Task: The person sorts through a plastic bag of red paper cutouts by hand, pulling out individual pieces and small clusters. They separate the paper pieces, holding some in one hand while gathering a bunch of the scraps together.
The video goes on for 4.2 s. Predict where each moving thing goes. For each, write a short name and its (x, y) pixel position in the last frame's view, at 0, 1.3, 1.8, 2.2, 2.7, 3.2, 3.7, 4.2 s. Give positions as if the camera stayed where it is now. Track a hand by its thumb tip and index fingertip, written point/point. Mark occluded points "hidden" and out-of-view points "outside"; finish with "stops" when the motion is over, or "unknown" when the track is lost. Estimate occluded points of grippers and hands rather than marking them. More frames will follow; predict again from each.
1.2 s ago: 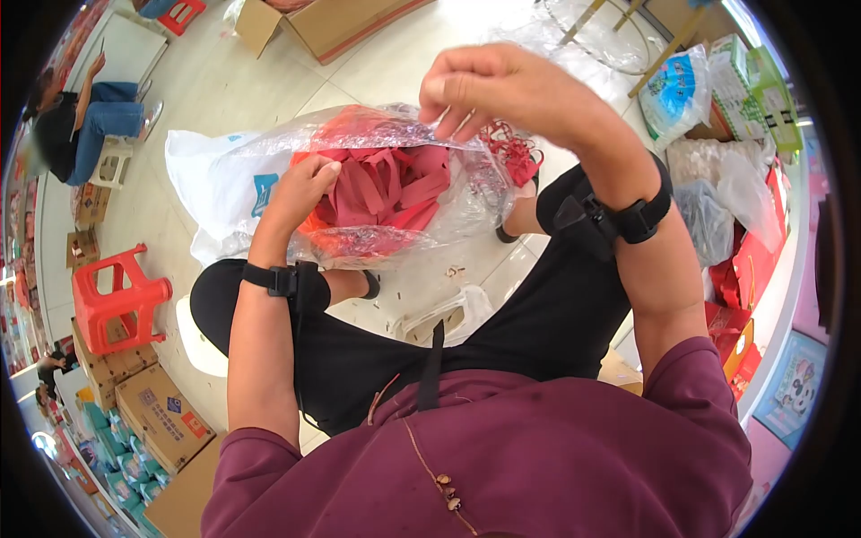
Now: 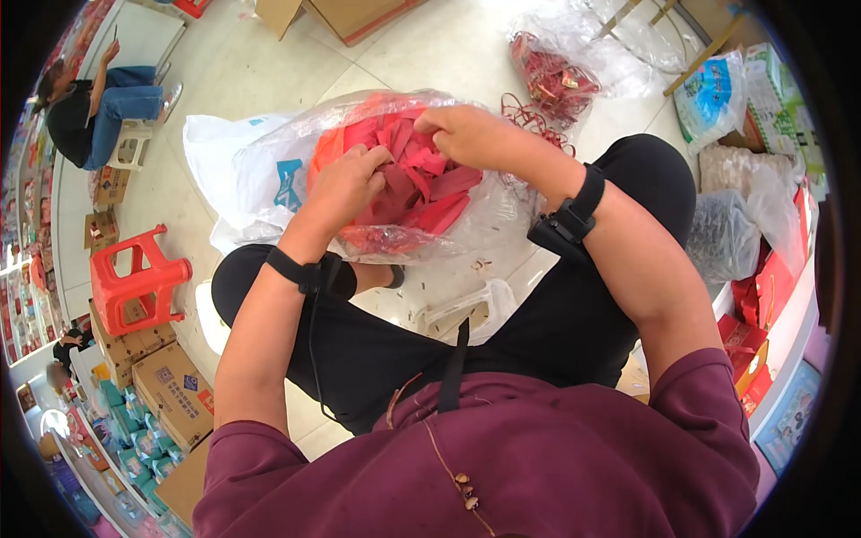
small red paper piece: hidden (391, 142) (395, 149) (399, 142) (388, 157) (408, 141) (405, 131) (418, 120)
left hand: (380, 174)/(387, 160) (378, 155)/(382, 152) (395, 159)/(393, 149) (406, 173)/(392, 161) (383, 162)/(374, 158) (381, 161)/(377, 163) (366, 141)/(376, 151) (360, 147)/(350, 139)
right hand: (440, 138)/(419, 127) (430, 142)/(418, 136) (407, 144)/(403, 143) (413, 135)/(402, 135) (405, 153)/(411, 160) (410, 132)/(411, 140) (414, 126)/(406, 127) (425, 115)/(422, 119)

